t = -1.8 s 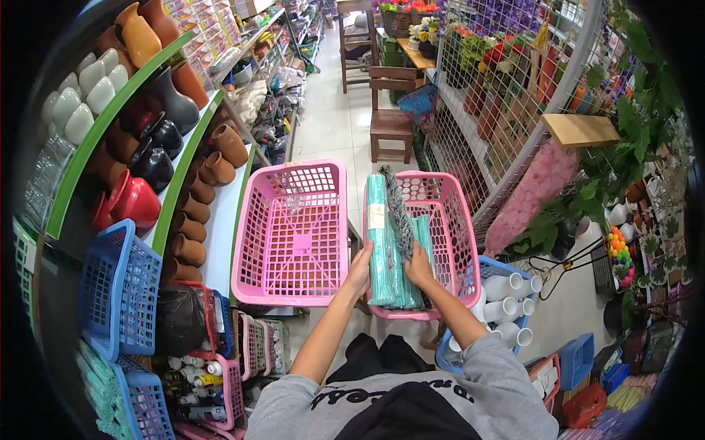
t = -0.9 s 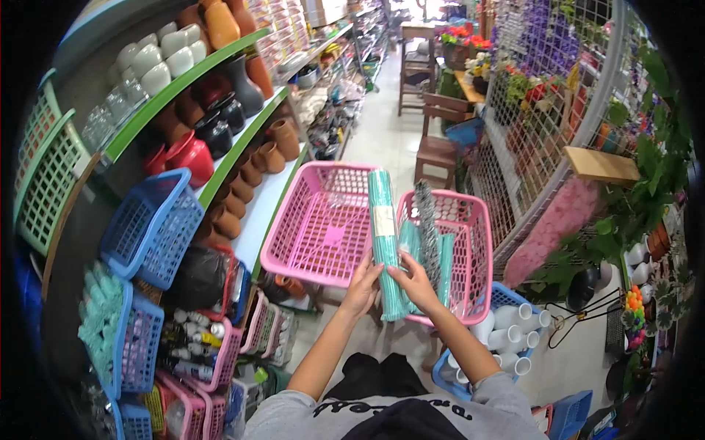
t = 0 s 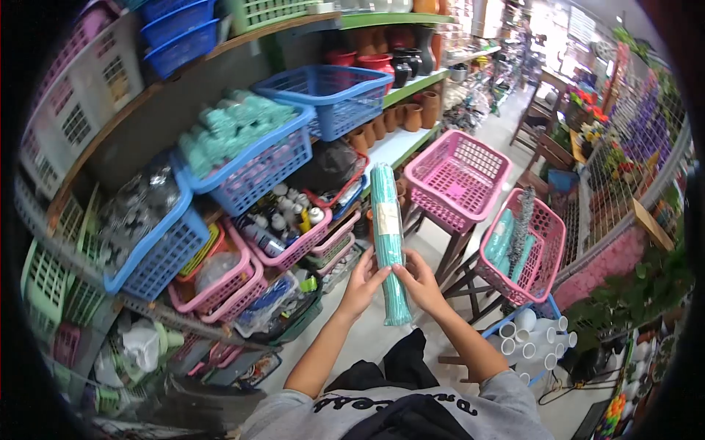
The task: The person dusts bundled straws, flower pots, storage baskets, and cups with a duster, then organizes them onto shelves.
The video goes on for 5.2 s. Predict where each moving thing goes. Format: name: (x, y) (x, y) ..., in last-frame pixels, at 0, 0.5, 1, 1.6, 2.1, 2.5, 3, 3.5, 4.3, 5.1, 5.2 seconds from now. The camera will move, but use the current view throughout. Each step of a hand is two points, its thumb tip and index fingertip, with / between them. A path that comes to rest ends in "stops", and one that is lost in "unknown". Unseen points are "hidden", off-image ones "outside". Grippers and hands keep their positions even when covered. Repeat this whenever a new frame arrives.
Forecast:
teal straw bundle with a label: (389, 243) (285, 268) (216, 196) (185, 129) (192, 125) (189, 127) (188, 128) (188, 128) (188, 128) hidden hidden
left hand: (388, 267)/(380, 244) (288, 293)/(278, 266) (226, 221)/(204, 198) (204, 143)/(174, 127) (210, 133)/(195, 119) (202, 129)/(184, 128) (191, 129)/(182, 122) (222, 167)/(212, 145) (311, 369)/(309, 366) (353, 320)/(352, 318) (366, 320)/(364, 318)
right hand: (395, 267)/(398, 250) (300, 310)/(303, 263) (237, 233)/(233, 182) (181, 118)/(191, 113) (206, 115)/(205, 103) (203, 120)/(205, 111) (205, 121)/(205, 110) (231, 156)/(221, 135) (409, 344)/(413, 343) (423, 371)/(423, 372) (429, 371)/(427, 371)

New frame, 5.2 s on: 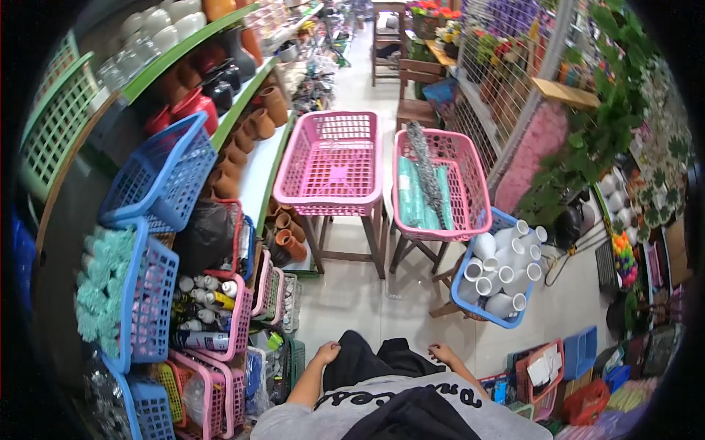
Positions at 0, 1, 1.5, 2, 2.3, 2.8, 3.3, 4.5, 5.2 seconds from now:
slim teal straw bundle: (444, 197) (444, 197) (453, 187) (407, 161) (398, 159) (398, 134) (408, 140) (409, 134) (404, 137)
gray fluffy duster: (425, 173) (425, 173) (425, 173) (425, 173) (423, 160) (382, 173) (447, 80) (400, 157) (392, 171)
left hand: (340, 346)/(337, 344) (447, 204)/(452, 190) (449, 185)/(448, 175) (417, 166)/(419, 170) (399, 159)/(406, 167) (389, 135)/(406, 145) (403, 138)/(416, 143) (398, 133)/(417, 139) (392, 134)/(409, 143)
right hand: (427, 348)/(427, 348) (444, 213)/(452, 207) (450, 192)/(452, 192) (429, 169)/(428, 168) (428, 188)/(436, 177) (441, 179)/(429, 161) (468, 116)/(469, 111) (466, 161)/(452, 145) (456, 173)/(440, 153)

